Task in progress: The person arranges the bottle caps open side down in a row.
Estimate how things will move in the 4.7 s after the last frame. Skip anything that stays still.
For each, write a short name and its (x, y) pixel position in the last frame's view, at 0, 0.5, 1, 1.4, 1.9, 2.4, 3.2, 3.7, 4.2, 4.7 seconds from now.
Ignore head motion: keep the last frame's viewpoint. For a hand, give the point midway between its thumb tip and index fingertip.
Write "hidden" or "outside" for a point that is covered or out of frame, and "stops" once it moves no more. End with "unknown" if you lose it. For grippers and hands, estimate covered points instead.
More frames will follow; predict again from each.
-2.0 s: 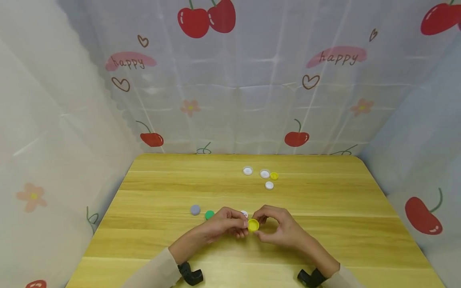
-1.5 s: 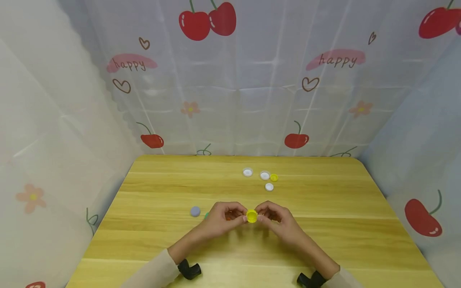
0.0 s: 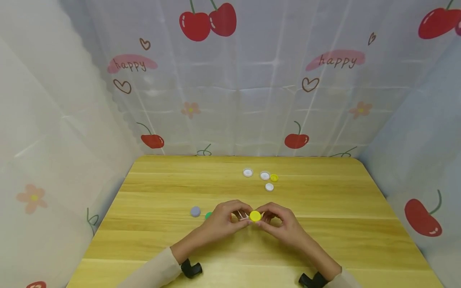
white bottle cap with green print: (269, 186) (269, 186) (269, 186) (269, 186) (269, 186) (269, 188) (271, 187) (267, 198) (264, 203) (262, 210)
left hand: (255, 218) (261, 217) (262, 219) (260, 219) (262, 200) (270, 189) (272, 188) (268, 200) (262, 204) (260, 212)
right hand: (258, 219) (263, 220) (263, 221) (262, 221) (273, 197) (272, 190) (275, 189) (272, 202) (268, 207) (267, 212)

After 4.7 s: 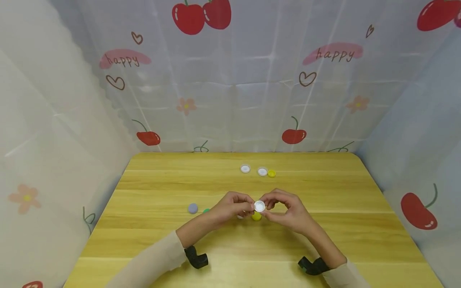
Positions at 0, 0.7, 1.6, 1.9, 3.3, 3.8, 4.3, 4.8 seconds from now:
white bottle cap with green print: (259, 206) (254, 200) (258, 202) (259, 203) (273, 214) stops
left hand: (257, 209) (251, 202) (259, 204) (259, 204) (274, 216) (270, 189) (272, 179) (273, 179)
right hand: (264, 209) (260, 202) (261, 205) (263, 206) (276, 216) (281, 186) (274, 178) (275, 180)

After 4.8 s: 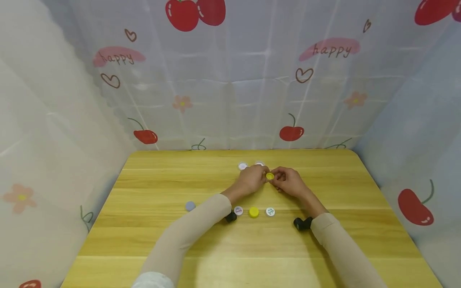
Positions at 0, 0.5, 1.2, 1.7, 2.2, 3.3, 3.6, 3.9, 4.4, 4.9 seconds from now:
yellow bottle cap with print: (270, 176) (267, 182) (258, 196) (256, 201) (252, 196) (255, 199) (254, 201) (257, 203) (279, 208) (285, 210)
left hand: (271, 176) (267, 183) (258, 198) (254, 204) (250, 199) (256, 201) (254, 204) (257, 206) (280, 210) (285, 213)
right hand: (272, 177) (270, 183) (263, 198) (261, 204) (259, 197) (259, 201) (258, 205) (261, 207) (282, 212) (287, 213)

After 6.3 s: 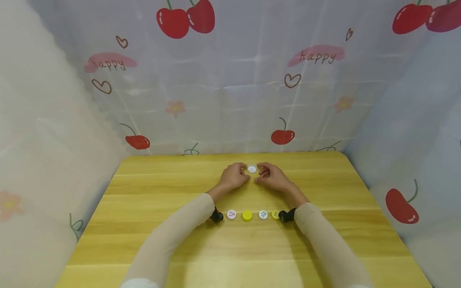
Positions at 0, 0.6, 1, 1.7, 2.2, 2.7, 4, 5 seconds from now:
clear bottle cap with white liner: (252, 169) (254, 174) (253, 174) (251, 187) (249, 192) (246, 200) (242, 201) (250, 202)
left hand: (251, 171) (254, 175) (253, 176) (251, 189) (245, 194) (242, 202) (238, 202) (251, 205)
right hand: (259, 172) (257, 176) (255, 177) (256, 190) (254, 195) (251, 203) (247, 203) (255, 206)

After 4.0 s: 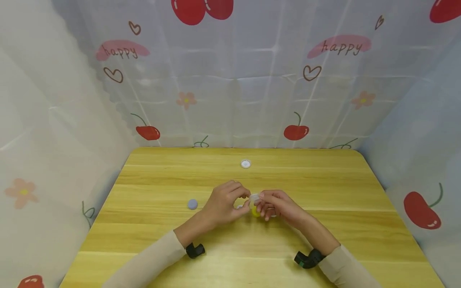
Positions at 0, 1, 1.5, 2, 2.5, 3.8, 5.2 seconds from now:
clear bottle cap with white liner: (255, 198) (264, 200) (295, 211) (303, 211) (302, 211) hidden hidden
clear bottle cap with white liner: (246, 163) (246, 163) (246, 163) (246, 163) (246, 163) (245, 166) (257, 190)
left hand: (250, 199) (263, 203) (294, 211) (303, 212) (301, 212) (247, 167) (257, 191)
right hand: (259, 200) (267, 204) (298, 214) (305, 212) (302, 212) (250, 167) (261, 191)

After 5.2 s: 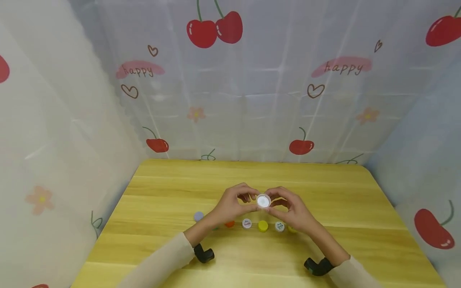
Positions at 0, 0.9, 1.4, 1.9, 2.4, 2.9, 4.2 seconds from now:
clear bottle cap with white liner: (264, 201) (266, 209) (265, 214) (259, 205) (259, 208) (260, 211) (296, 227)
left hand: (263, 202) (261, 211) (261, 217) (255, 208) (253, 211) (257, 212) (294, 228)
right hand: (267, 203) (269, 212) (268, 216) (268, 209) (264, 209) (265, 212) (298, 231)

